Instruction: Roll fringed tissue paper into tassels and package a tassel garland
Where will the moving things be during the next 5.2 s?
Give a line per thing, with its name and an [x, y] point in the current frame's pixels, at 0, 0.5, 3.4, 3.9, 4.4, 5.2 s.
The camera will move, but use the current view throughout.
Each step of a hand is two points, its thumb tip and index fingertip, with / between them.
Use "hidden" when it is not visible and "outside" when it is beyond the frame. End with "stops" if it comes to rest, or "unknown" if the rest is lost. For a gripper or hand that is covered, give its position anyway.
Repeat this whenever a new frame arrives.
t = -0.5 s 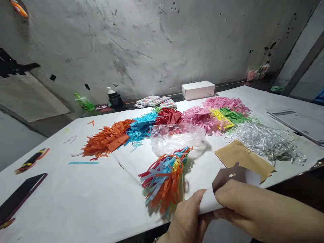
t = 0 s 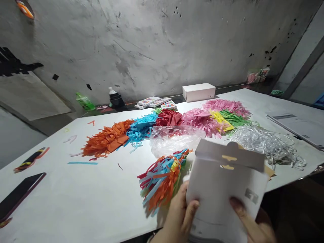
white tassel garland packaging box: [225, 192] [203, 207] [200, 192] [200, 189] [195, 196] [188, 206]
left hand: [195, 203]/[198, 186] [177, 193]/[183, 183] [172, 188]/[176, 188] [173, 189]/[175, 193] [168, 180]/[171, 183] [175, 184]/[178, 181]

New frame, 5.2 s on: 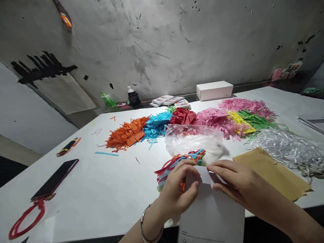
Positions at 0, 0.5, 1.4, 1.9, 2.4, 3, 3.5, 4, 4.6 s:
white tassel garland packaging box: [213, 208] [211, 207] [213, 210] [214, 210] [218, 206] [220, 208] [218, 201] [198, 160] [228, 168]
brown sticker backing sheet: [273, 172] [273, 172] [273, 172] [273, 172] [273, 172] [273, 172] [273, 172] [264, 171] [266, 164]
left hand: [196, 183]/[200, 180] [198, 179]/[204, 163] [202, 182]/[206, 161] [199, 170]/[202, 171] [198, 167]/[200, 176] [200, 172]/[202, 178] [199, 161]/[196, 159] [224, 133]/[219, 135] [250, 158]/[249, 157]
right hand: [216, 181]/[205, 170] [214, 173]/[200, 162] [217, 181]/[217, 179] [220, 187]/[232, 199] [237, 170]/[226, 184] [240, 176]/[225, 185] [247, 168]/[236, 181] [254, 179]/[254, 171] [257, 163]/[252, 153]

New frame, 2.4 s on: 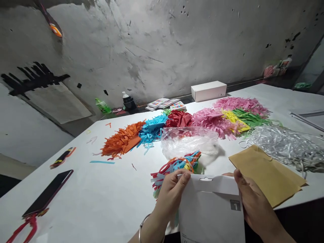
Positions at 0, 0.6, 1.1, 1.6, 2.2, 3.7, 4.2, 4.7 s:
white tassel garland packaging box: [212, 211] [213, 212] [212, 205] [193, 163] [224, 169] [224, 169] [224, 163] [221, 172]
brown sticker backing sheet: [267, 174] [267, 174] [267, 174] [257, 169] [254, 167] [252, 176] [255, 161] [255, 161]
left hand: [190, 172]/[194, 180] [192, 177]/[196, 182] [191, 165]/[189, 163] [218, 134]/[213, 136] [245, 157]/[244, 156] [255, 152]/[248, 157] [251, 131]/[244, 128] [228, 141]/[225, 144]
right hand: [228, 171]/[220, 187] [232, 178]/[219, 188] [239, 169]/[230, 182] [251, 178]/[251, 170] [252, 161]/[247, 151] [257, 153]/[253, 155] [255, 160]/[270, 145] [263, 158]/[262, 160]

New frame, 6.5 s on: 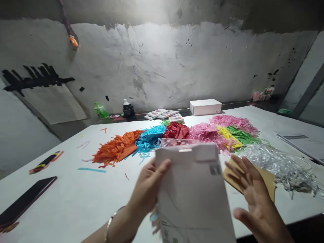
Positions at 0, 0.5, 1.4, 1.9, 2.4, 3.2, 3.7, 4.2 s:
white tassel garland packaging box: [194, 196] [77, 228] [117, 203] [116, 207] [132, 207] [134, 212] [135, 216] [150, 229]
multicolored tassel bundle: [154, 217] [154, 217] [184, 198] [177, 208] [165, 224] [161, 212] hidden hidden
right hand: [232, 207]/[237, 161] [161, 220]/[145, 210] [189, 221]/[180, 201] unknown

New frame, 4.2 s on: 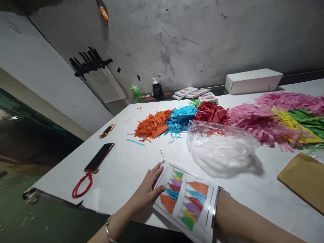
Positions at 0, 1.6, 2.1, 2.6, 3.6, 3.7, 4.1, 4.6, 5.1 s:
white tassel garland packaging box: [185, 200] [183, 213] [175, 221] [199, 184] [198, 184] [194, 183] [153, 171] [166, 168] [172, 175]
left hand: [163, 185]/[164, 166] [179, 196]/[172, 184] [153, 205]/[149, 207] [192, 219]/[192, 193] [188, 193]/[183, 179] [181, 193]/[175, 180] [146, 172]/[136, 159] [165, 172]/[154, 159] [170, 177]/[157, 161]

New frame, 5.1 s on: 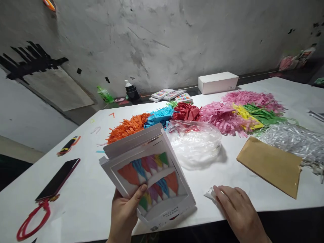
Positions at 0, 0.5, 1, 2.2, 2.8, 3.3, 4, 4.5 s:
white tassel garland packaging box: [148, 179] [153, 180] [161, 178] [178, 183] [193, 180] [191, 189] [194, 191] [193, 195]
left hand: [144, 182]/[132, 169] [147, 183]/[137, 171] [156, 184]/[147, 174] [172, 193]/[164, 183] [182, 189]/[179, 174] [158, 199]/[144, 171] [157, 171]/[157, 175] [170, 172]/[166, 153]
right hand: [223, 198]/[215, 191] [216, 195]/[213, 202] [215, 193]/[211, 194] [223, 217]/[229, 187] [210, 183]/[215, 161] [215, 174]/[224, 153] [227, 172]/[231, 167] [208, 167]/[203, 158]

